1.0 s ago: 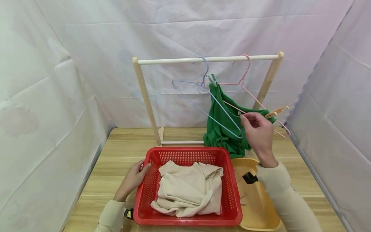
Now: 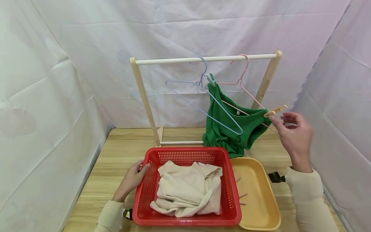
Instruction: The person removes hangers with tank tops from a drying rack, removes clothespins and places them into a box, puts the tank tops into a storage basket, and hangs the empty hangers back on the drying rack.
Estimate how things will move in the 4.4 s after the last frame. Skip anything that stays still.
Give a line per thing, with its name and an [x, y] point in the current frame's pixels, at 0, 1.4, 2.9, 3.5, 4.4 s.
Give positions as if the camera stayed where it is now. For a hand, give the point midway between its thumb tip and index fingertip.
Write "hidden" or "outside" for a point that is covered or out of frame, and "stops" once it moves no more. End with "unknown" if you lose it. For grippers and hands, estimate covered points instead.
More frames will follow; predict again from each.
pink wire hanger: [241, 101] [238, 103] [243, 99] [248, 105] [257, 111]
green tank top: [231, 128] [229, 129] [233, 128] [237, 132] [245, 139]
teal clothespin: [211, 80] [211, 80] [215, 72] [215, 76] [220, 80]
peach clothespin: [275, 111] [269, 116] [280, 119] [291, 127] [311, 136]
right hand: [279, 116] [260, 121] [268, 124] [278, 134] [295, 143]

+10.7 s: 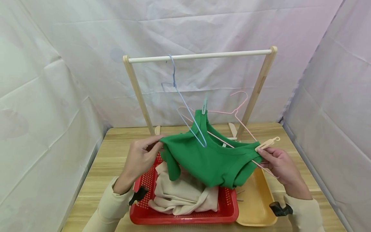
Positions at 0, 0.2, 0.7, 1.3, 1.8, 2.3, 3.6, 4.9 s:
pink wire hanger: [228, 129] [225, 131] [216, 143] [211, 151] [207, 154] [204, 155] [203, 153] [200, 154]
green tank top: [208, 157] [204, 160] [199, 169] [198, 179] [196, 182] [193, 184] stops
teal clothespin: [205, 106] [201, 110] [188, 124] [183, 135] [180, 139] [177, 141] [176, 140] [172, 141]
peach clothespin: [266, 144] [263, 146] [254, 151] [248, 156] [241, 158] [239, 159] [238, 156] [236, 154]
left hand: [166, 141] [164, 142] [160, 147] [164, 153] [165, 161] [166, 166] [166, 159] [175, 139]
right hand: [258, 153] [255, 155] [248, 161] [243, 167] [235, 169] [233, 170] [233, 167] [232, 166]

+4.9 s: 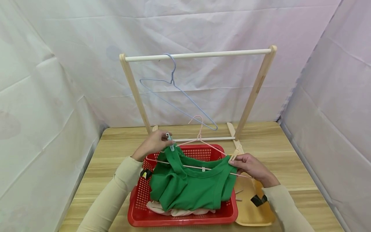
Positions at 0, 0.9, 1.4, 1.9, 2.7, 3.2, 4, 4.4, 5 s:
pink wire hanger: [198, 154] [197, 152] [197, 152] [196, 151] stops
green tank top: [191, 184] [191, 182] [191, 182] [193, 182] [195, 183] [198, 185] [201, 189] [203, 190] [205, 190]
teal clothespin: [170, 142] [170, 142] [175, 143] [188, 147] [218, 157] [229, 161] [240, 170] stops
peach clothespin: [235, 154] [233, 152] [233, 151] [231, 148] [228, 147] [229, 144] [228, 145] stops
left hand: [173, 140] [172, 141] [178, 144] [193, 149] [223, 161] [234, 167] [244, 176] stops
right hand: [230, 166] [229, 164] [229, 163] [227, 160] stops

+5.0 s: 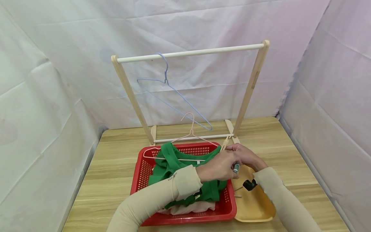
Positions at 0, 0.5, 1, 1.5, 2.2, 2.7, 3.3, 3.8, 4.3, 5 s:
pink wire hanger: [191, 148] [191, 148] [191, 147] [191, 148] [191, 146] [191, 146] [191, 148] [191, 149] [189, 151] [185, 152]
green tank top: [203, 188] [204, 189] [205, 189] [205, 189] [197, 184] [192, 181] [189, 180] stops
teal clothespin: [237, 169] [237, 170] [238, 170] [234, 178] stops
left hand: [242, 174] [242, 175] [243, 175] [243, 174] [231, 162] [208, 152] [173, 141] [166, 149] [163, 155] [158, 159]

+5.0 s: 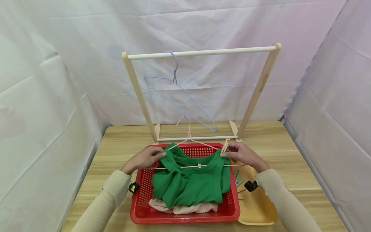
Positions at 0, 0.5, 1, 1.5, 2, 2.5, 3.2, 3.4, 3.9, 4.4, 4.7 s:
peach clothespin: [224, 148] [224, 148] [223, 148] [223, 148] [225, 148] [230, 144] [243, 142] [244, 143] [245, 148] [244, 154] [244, 157]
right hand: [224, 156] [225, 151] [224, 151] [223, 149] [225, 147] [231, 143] [241, 145] [242, 146] [243, 150] [242, 159] [243, 161]

